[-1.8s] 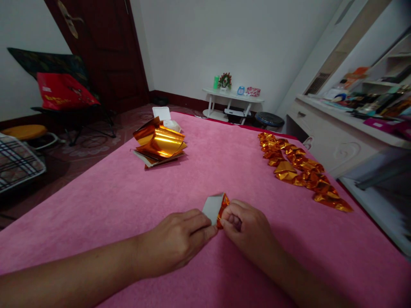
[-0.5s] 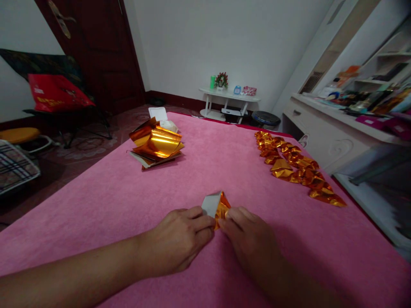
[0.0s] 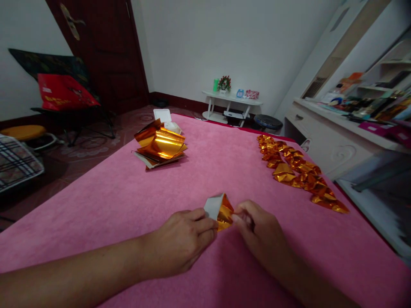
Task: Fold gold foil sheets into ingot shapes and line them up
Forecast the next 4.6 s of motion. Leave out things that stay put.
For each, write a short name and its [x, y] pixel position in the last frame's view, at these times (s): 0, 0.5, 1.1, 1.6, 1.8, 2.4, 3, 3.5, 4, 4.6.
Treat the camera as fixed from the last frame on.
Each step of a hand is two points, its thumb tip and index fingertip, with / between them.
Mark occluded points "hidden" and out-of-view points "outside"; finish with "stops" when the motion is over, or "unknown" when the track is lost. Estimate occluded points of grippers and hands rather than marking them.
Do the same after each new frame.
left hand: [211, 243]/[218, 238] [219, 253]/[230, 245] [223, 246]/[229, 238] [216, 252]/[227, 247] [214, 250]/[228, 246] [215, 236]/[220, 236] [212, 223]/[211, 227] stops
right hand: [238, 218]/[237, 223] [225, 205]/[217, 208] [233, 219]/[228, 222] [235, 231]/[231, 233] [233, 232]/[228, 231] [233, 231]/[224, 226] [233, 230]/[225, 228] [233, 230]/[223, 227] stops

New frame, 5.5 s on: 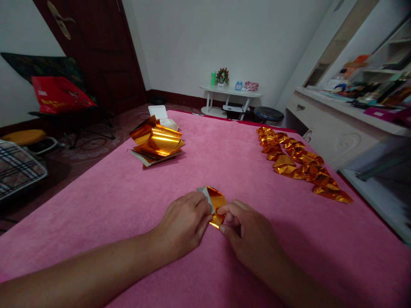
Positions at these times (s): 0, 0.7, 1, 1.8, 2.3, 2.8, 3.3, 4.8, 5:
folded gold foil sheet: [215, 205] [215, 205] [215, 205] [215, 203] [214, 215] [229, 218] [234, 217] [229, 215] [226, 219]
left hand: [208, 214]/[206, 219] [208, 215]/[206, 219] [208, 215]/[206, 218] [208, 215]/[217, 217] [209, 234]/[221, 231] [230, 251]/[238, 218] [230, 253]/[245, 224] [227, 251]/[241, 227] [216, 242]/[234, 213]
right hand: [229, 227]/[220, 222] [223, 225]/[217, 233] [225, 230]/[215, 233] [223, 227]/[215, 228] [230, 234]/[223, 232] [246, 223]/[232, 222] [257, 216]/[248, 215] [244, 220]/[234, 217] [242, 223]/[231, 225]

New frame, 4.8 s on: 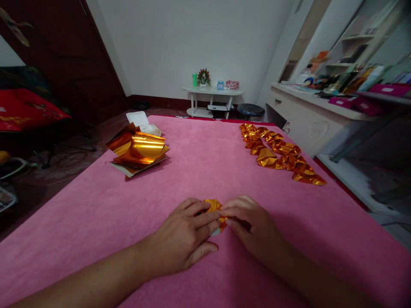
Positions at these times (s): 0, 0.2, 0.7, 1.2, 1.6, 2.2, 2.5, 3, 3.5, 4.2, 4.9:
folded gold foil sheet: [216, 215] [213, 220] [209, 218] [210, 218] [210, 218] [211, 215] [211, 208] [212, 207] [210, 207] [205, 195] [205, 189]
left hand: [216, 251]/[228, 225] [204, 245]/[219, 212] [191, 236]/[206, 225] [199, 222]/[204, 227] [201, 218]/[202, 221] [198, 223]/[209, 219] [202, 212]/[201, 219] [198, 210]/[196, 213] [199, 213]/[196, 205] [206, 199]/[203, 197] unknown
right hand: [231, 218]/[221, 216] [229, 221]/[219, 225] [230, 230]/[218, 222] [227, 228]/[218, 225] [226, 228]/[218, 225] [227, 219]/[218, 222] [228, 211]/[223, 217] [226, 207]/[225, 214] [225, 209]/[224, 206] [213, 200]/[217, 202] [211, 191]/[212, 195]

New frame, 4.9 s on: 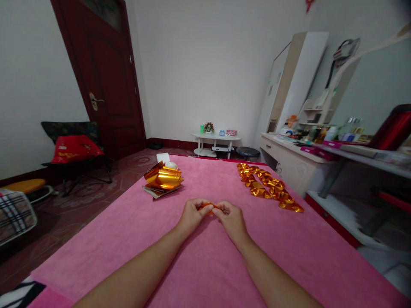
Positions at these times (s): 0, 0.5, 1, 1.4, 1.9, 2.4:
folded gold foil sheet: [211, 206] [209, 208] [214, 211] [215, 208] [220, 202] [213, 198]
right hand: [215, 208]/[216, 212] [217, 207]/[215, 212] [218, 206]/[218, 213] [218, 204]/[218, 209] [215, 204]/[216, 215] [234, 198]/[231, 206]

